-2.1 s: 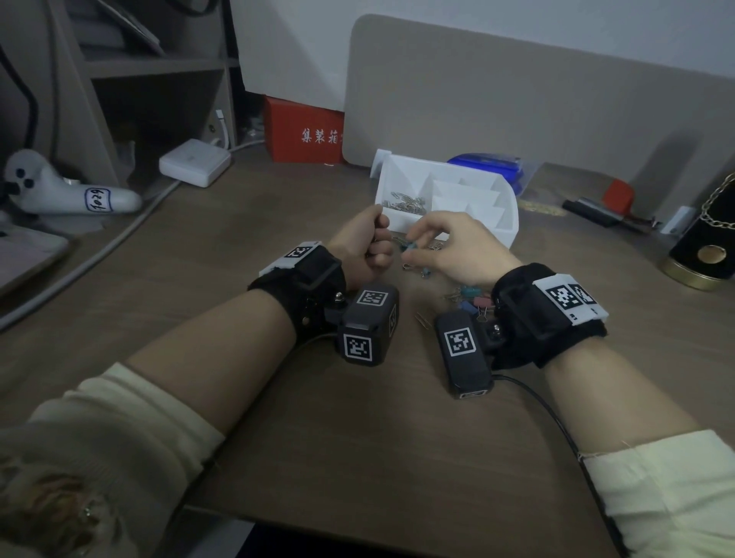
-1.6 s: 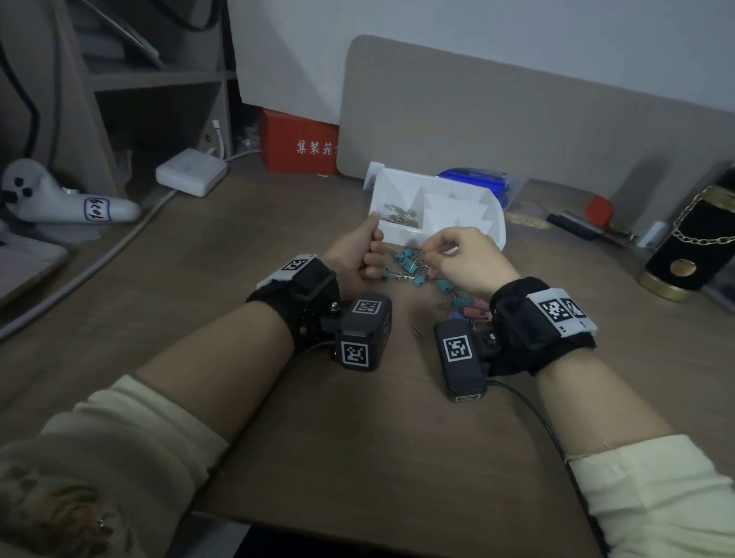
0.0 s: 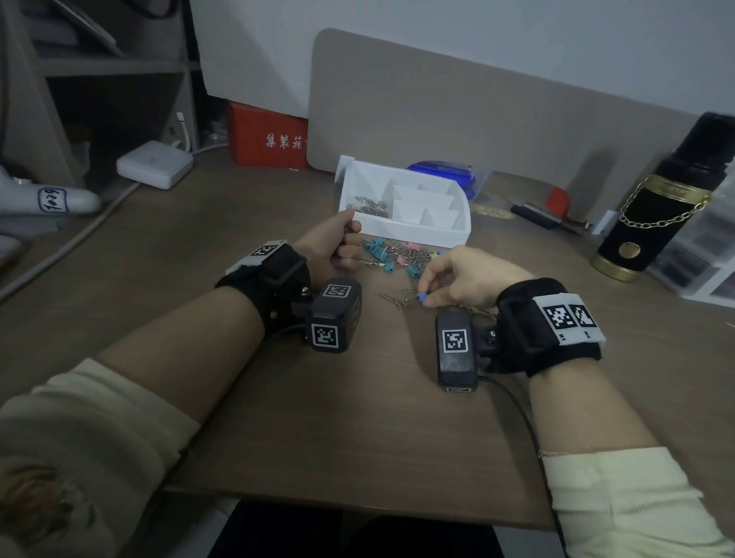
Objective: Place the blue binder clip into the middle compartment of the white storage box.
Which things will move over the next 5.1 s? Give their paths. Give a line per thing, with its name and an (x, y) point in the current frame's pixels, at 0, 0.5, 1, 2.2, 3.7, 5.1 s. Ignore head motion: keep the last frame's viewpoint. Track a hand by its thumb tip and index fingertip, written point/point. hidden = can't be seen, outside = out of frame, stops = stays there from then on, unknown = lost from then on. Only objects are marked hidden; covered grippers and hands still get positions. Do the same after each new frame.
blue binder clip: (421, 298) (386, 273) stops
left hand: (355, 210)/(352, 226) (355, 210)/(354, 226) (357, 211)/(354, 226) (357, 212)/(354, 226) (359, 213)/(356, 228) (403, 245)/(396, 253)
right hand: (421, 303)/(419, 296) (433, 261)/(407, 260) (431, 271)/(404, 283) (415, 266)/(399, 277) (388, 289)/(391, 293) (382, 239)/(374, 240)

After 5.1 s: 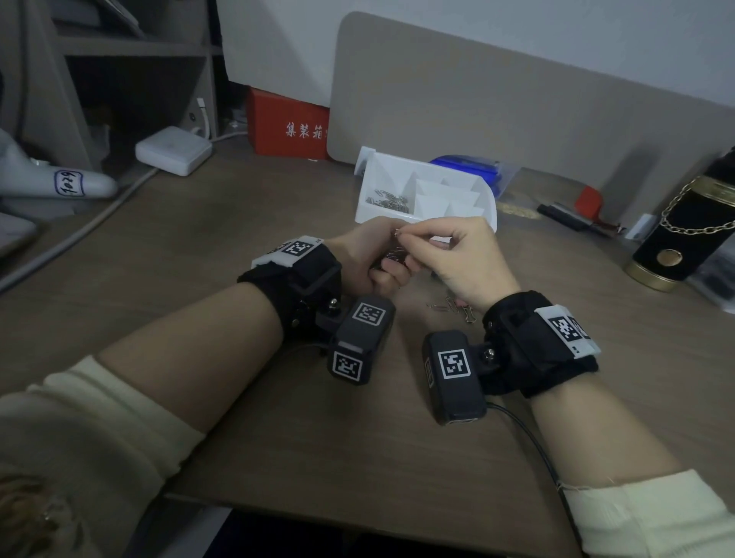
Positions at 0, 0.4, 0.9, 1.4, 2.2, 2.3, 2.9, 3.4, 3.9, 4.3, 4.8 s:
bunch of silver paper clips: (394, 254) (382, 243) (368, 231) hidden hidden hidden (405, 163) (406, 182) (411, 199) (406, 199) (400, 199)
left hand: (425, 243)/(420, 252) (378, 218)/(373, 222) (379, 211)/(382, 222) (382, 212)/(372, 224) (382, 215)/(376, 227) (382, 216)/(377, 226) (414, 180)/(413, 171) (386, 151)/(393, 161) (416, 149)/(408, 178) (409, 160)/(417, 191) (397, 155)/(400, 156)
right hand: (404, 236)/(396, 237) (396, 255)/(397, 254) (404, 292)/(396, 298) (427, 287)/(429, 281) (441, 294)/(428, 305) (431, 285)/(424, 294) (405, 171)/(400, 174) (413, 211)/(405, 214) (415, 221)/(401, 223) (420, 224)/(407, 226) (428, 209)/(418, 214)

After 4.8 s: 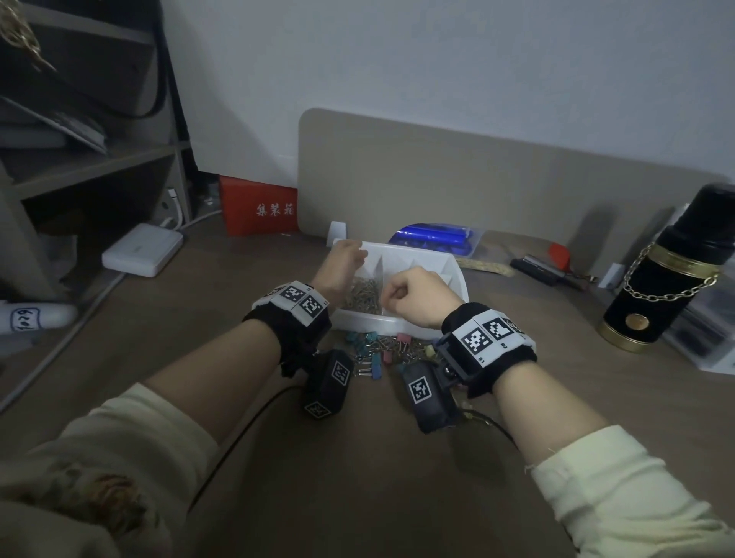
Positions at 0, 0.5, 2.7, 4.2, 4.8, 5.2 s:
left hand: (358, 247)/(363, 243) (334, 271)/(341, 267) (355, 313)/(362, 310) (346, 308)/(366, 308) (328, 319)/(333, 316) (304, 303)/(298, 320)
right hand: (391, 301)/(380, 310) (392, 344)/(378, 327) (436, 348)/(418, 327) (377, 326)/(378, 327) (352, 303)/(345, 299) (360, 361)/(360, 347)

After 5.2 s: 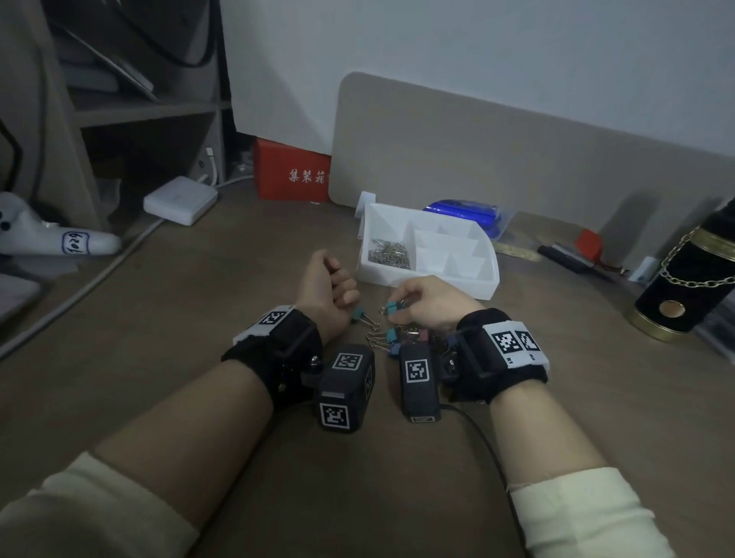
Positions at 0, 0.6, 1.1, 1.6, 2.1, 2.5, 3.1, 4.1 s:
teal binder clip: (392, 308) (412, 321) (416, 309) (419, 298) hidden hidden hidden hidden
left hand: (336, 256)/(331, 269) (336, 252)/(338, 267) (340, 251)/(345, 271) (343, 250)/(346, 270) (348, 252)/(349, 268) (358, 252)/(364, 266) (363, 256)/(373, 269) (363, 257)/(374, 270)
right hand: (387, 318)/(388, 306) (410, 300)/(409, 299) (407, 319)/(406, 315) (427, 308)/(430, 307) (410, 327)/(404, 317) (418, 322)/(408, 328) (385, 324)/(398, 329) (375, 328)/(393, 321)

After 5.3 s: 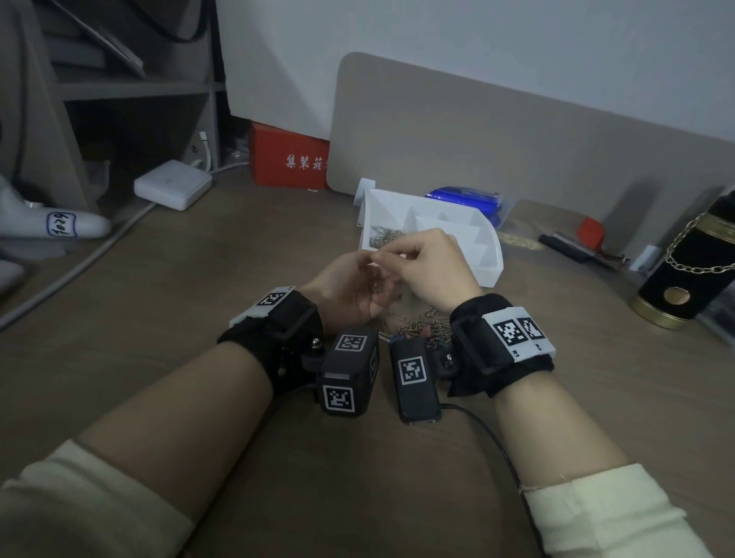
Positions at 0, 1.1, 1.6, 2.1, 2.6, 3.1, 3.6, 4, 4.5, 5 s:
small bunch of silver paper clips: hidden hidden hidden hidden hidden (369, 280) (373, 280) (380, 284) (388, 289) (376, 285)
left hand: (386, 260)/(397, 266) (352, 249)/(345, 257) (368, 253)/(376, 267) (392, 264)/(392, 276) (375, 262)/(384, 274) (378, 262)/(388, 275) (385, 260)/(397, 275) (399, 270)/(418, 293) (403, 275)/(408, 284) (372, 268)/(377, 269)
right hand: (372, 251)/(371, 261) (382, 323)/(392, 330) (404, 269)/(406, 279) (416, 254)/(408, 258) (416, 325)/(415, 319) (422, 326)/(421, 335) (422, 320)/(422, 325) (422, 261)/(410, 264) (400, 269)/(387, 268) (414, 325)/(412, 324)

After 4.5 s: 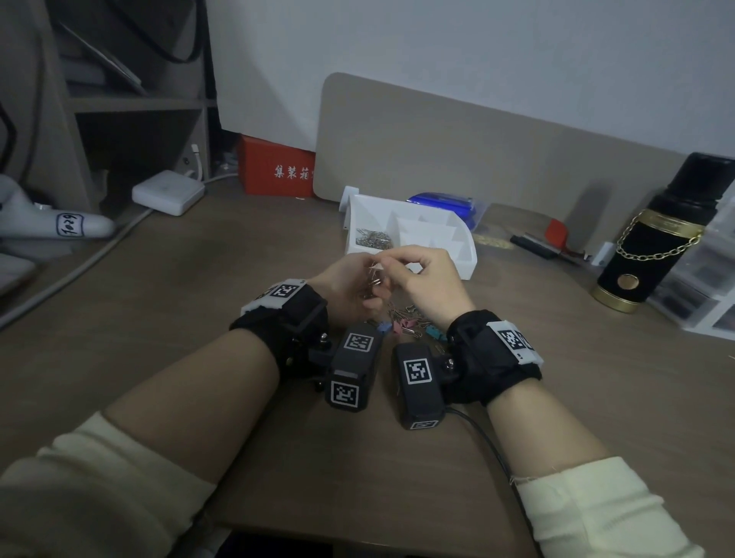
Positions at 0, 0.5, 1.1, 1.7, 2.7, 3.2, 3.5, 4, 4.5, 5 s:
small bunch of silver paper clips: (374, 277) (364, 275) (352, 272) stops
pink binder clip: (399, 327) (399, 327) (399, 327) (399, 327) (399, 327) (399, 327) (398, 330) (382, 334) stops
left hand: (387, 265)/(392, 270) (359, 261)/(364, 260) (360, 257)/(369, 262) stops
right hand: (385, 258)/(373, 258) (399, 311)/(397, 309) (381, 317)/(392, 320) (388, 287)/(399, 304) (407, 292)/(390, 286) (415, 299)/(393, 305) (389, 333)/(394, 316) (396, 307)/(395, 314) (405, 334)/(378, 308) (396, 324)/(391, 322)

